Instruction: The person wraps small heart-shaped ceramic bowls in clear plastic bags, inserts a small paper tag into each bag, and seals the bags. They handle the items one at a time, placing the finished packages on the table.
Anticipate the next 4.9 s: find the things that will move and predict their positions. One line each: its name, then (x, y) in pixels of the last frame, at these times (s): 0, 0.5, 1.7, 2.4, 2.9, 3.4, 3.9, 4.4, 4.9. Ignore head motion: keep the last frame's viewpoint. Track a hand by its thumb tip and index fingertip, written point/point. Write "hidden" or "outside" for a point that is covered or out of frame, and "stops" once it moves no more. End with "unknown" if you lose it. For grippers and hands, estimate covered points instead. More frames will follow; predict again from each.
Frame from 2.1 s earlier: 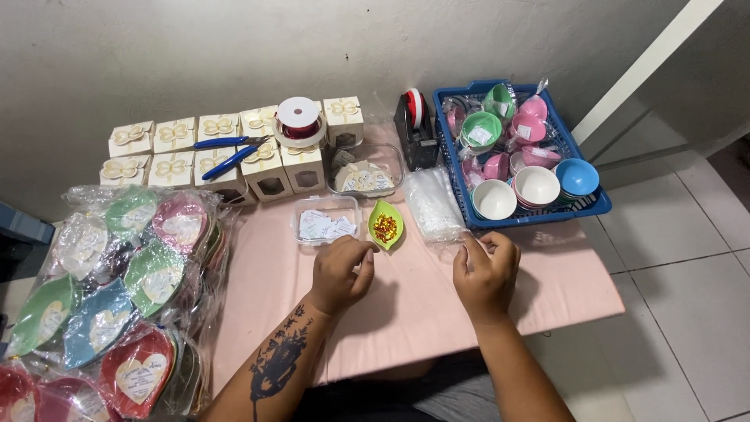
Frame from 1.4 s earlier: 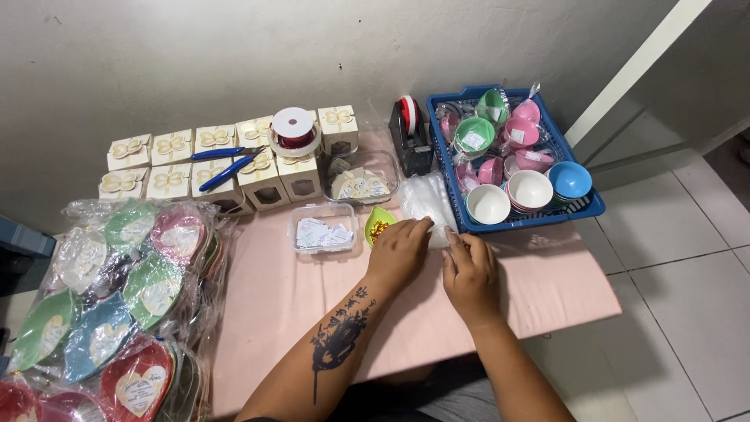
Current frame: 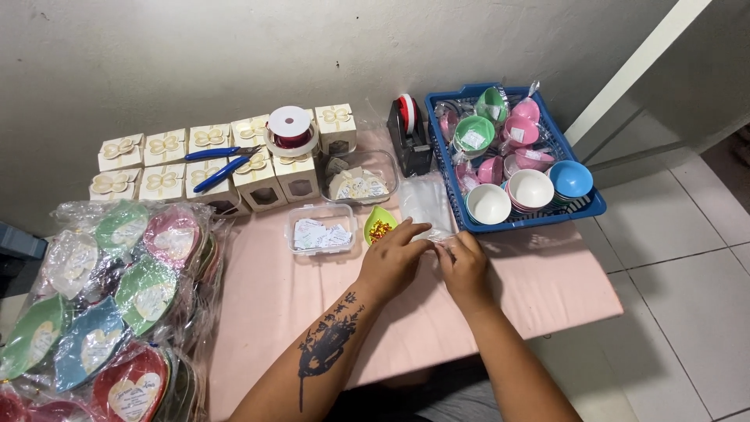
clear plastic bag: hidden hidden (458, 267) (363, 215) (364, 213) (356, 212) (331, 209) (327, 225) (335, 230)
left hand: (420, 247)/(429, 248) (419, 251)/(433, 247) (413, 246)/(413, 233) (327, 218)/(335, 224) (329, 218)/(335, 226) (315, 214)/(323, 215) (298, 225)/(318, 188) (303, 210)/(323, 190) (302, 206)/(316, 189)
right hand: (437, 244)/(445, 250) (446, 241)/(452, 245) (525, 244)/(503, 253) (391, 204)/(399, 204) (398, 207)/(397, 198) (396, 206)/(392, 196) (368, 235)/(358, 229) (341, 261)/(330, 246) (347, 263)/(336, 249)

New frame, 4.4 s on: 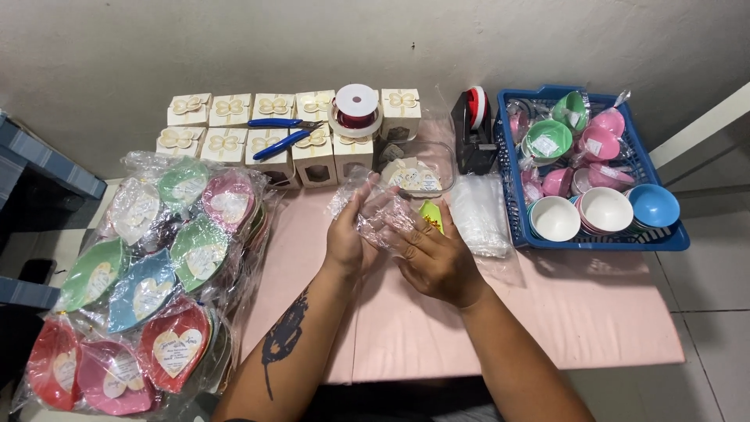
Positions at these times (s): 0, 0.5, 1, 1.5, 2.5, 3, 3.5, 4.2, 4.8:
small white bowl: (554, 218) (554, 218) (554, 218) (554, 224) (548, 215) (431, 226) (406, 214) (416, 204) (397, 210)
clear plastic bag: (381, 215) (389, 221) (392, 214) (394, 220) (391, 217) (368, 206) (359, 193) (393, 198) (395, 205)
left hand: (357, 195)/(379, 177) (357, 191)/(373, 175) (381, 211)/(398, 189) (384, 214)/(394, 189) (379, 211)/(393, 183) (353, 200)/(359, 173) (377, 206)/(359, 175) (375, 213)/(375, 178) (399, 208)/(388, 185)
right hand: (391, 255)/(384, 238) (398, 258)/(388, 242) (401, 266)/(390, 228) (532, 210)/(532, 199) (572, 205)/(578, 200) (451, 208)/(449, 205) (430, 202)/(429, 196) (443, 192)/(441, 190) (426, 203)/(432, 201)

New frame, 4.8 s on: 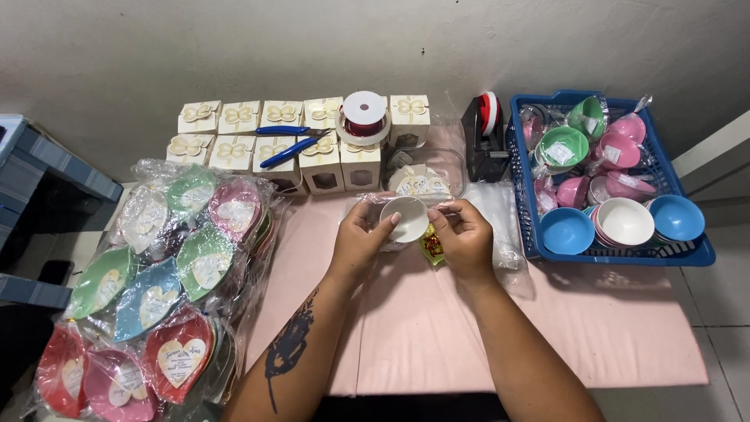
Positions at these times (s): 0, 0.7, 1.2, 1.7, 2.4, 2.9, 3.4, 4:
small white bowl: (403, 219) (392, 218) (348, 199) (359, 203) stops
clear plastic bag: (401, 215) (404, 216) (366, 202) (373, 206) stops
left hand: (404, 218)/(394, 195) (380, 210)/(384, 195) (334, 198)/(334, 188) (343, 199)/(346, 191) (349, 202)/(352, 194) stops
right hand: (433, 213)/(439, 211) (440, 209)/(436, 211) (403, 241)/(393, 233) (395, 250)/(390, 245) (398, 252)/(393, 237) (398, 248)/(397, 234) (382, 258)/(388, 251) (400, 235)/(398, 229)

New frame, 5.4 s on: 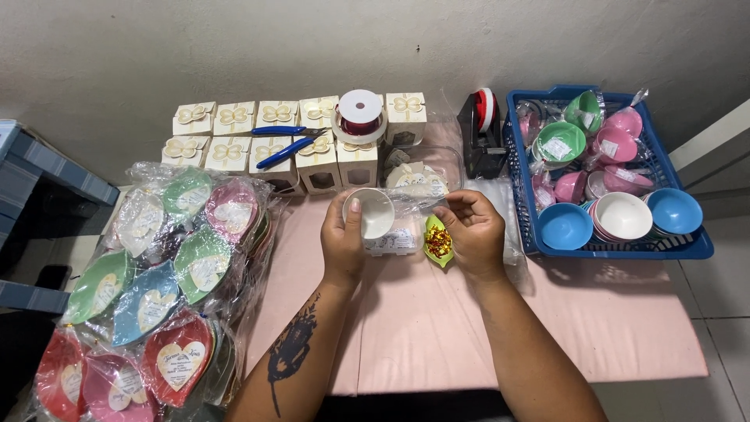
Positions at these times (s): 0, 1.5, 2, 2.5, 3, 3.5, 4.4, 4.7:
small white bowl: (368, 213) (387, 219) (387, 220) (391, 219) (396, 217) (396, 218) (413, 197) (409, 211)
small white paper tag: (429, 204) (419, 216) (418, 217) (424, 215) (423, 209) (402, 221) (415, 202) (410, 214)
right hand: (437, 208)/(450, 196) (428, 213)/(426, 207) (429, 213)/(428, 208) (434, 214)/(432, 209) (434, 206)/(429, 201) (422, 215)/(424, 206) (444, 200)/(443, 201) (439, 202)/(442, 204)

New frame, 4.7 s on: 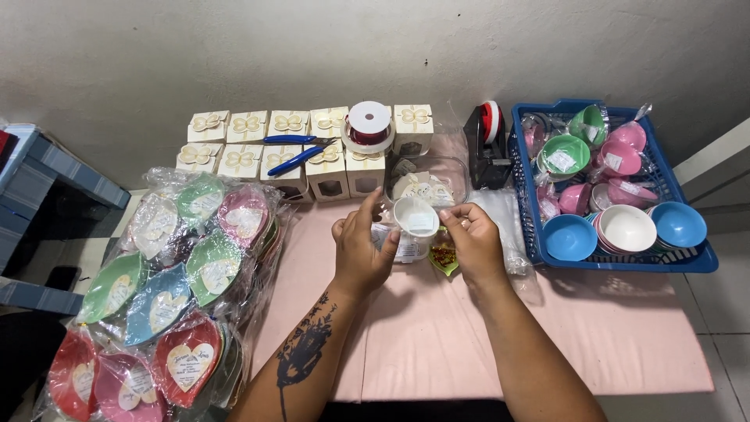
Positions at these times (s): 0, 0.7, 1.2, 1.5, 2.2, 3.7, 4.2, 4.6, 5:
small white bowl: (415, 217) (405, 231) (405, 236) (401, 236) (390, 235) (386, 231) (397, 240) (395, 245) (397, 247)
clear plastic bag: (411, 218) (412, 228) (413, 230) (415, 228) (405, 230) (396, 227) (407, 227) (413, 236) (413, 240)
small white paper tag: (416, 220) (407, 238) (406, 241) hidden hidden hidden hidden hidden hidden
left hand: (398, 233)/(376, 190) (425, 257)/(407, 204) (421, 252)/(409, 207) (414, 247)/(410, 210) (404, 235)/(400, 213) (374, 220)/(390, 206) (392, 233)/(405, 216) (415, 256)/(414, 223) (410, 259)/(419, 233)
right hand: (444, 209)/(448, 211) (438, 218)/(441, 217) (436, 216)/(435, 217) (436, 214)/(428, 221) (430, 238)/(428, 223) (395, 256)/(393, 227) (408, 246)/(402, 229) (412, 244)/(413, 240) (412, 247)/(430, 248)

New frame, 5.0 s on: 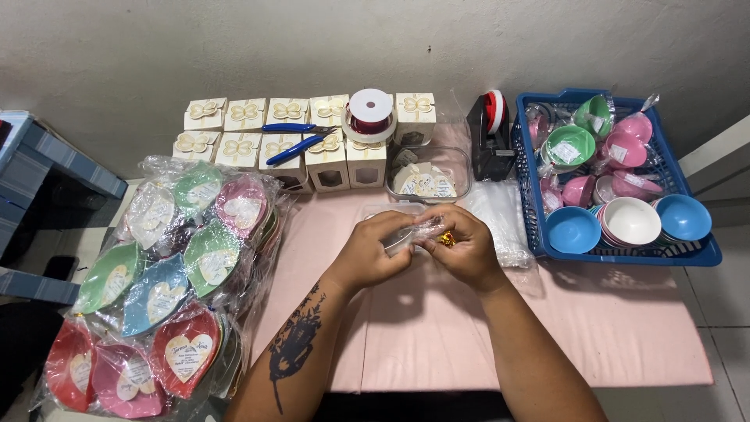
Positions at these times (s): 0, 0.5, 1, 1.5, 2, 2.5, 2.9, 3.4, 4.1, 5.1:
small white bowl: (397, 239) (397, 243) (400, 240) (385, 227) (399, 236) (402, 232) (402, 235) (402, 240) stops
clear plastic bag: (414, 232) (406, 238) (409, 236) (404, 219) (418, 231) (418, 228) (411, 231) (410, 235) stops
left hand: (411, 251)/(420, 225) (417, 253)/(419, 229) (418, 250)/(420, 225) (400, 232)/(404, 209) (410, 241)/(415, 214) (411, 235)/(410, 208) (419, 244)/(413, 211) (410, 248)/(410, 226) stops
right hand: (413, 239)/(432, 240) (413, 242)/(404, 231) (417, 236)/(417, 242) (430, 230)/(442, 200) (422, 229)/(421, 219) (417, 234)/(419, 212) (421, 224)/(421, 215) (423, 229)/(414, 227) (414, 236)/(412, 230) (417, 230)/(407, 228)

